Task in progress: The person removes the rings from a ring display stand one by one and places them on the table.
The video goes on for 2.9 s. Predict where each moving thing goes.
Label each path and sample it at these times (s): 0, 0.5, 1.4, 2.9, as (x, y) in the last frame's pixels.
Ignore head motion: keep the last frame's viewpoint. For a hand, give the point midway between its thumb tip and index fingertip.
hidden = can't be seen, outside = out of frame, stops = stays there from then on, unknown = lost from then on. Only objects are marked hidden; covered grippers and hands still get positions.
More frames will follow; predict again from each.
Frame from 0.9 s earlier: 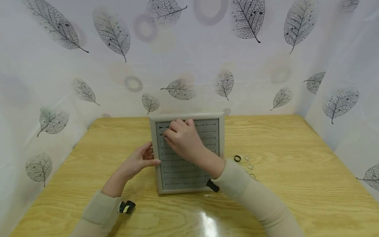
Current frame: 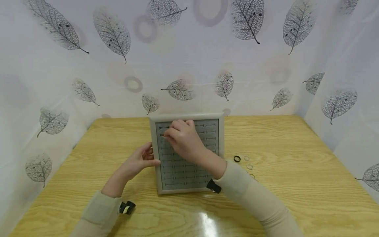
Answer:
thin metal ring: (164, 136) (177, 140) (241, 163) (255, 186)
right hand: (164, 138) (179, 142) (243, 165) (257, 192)

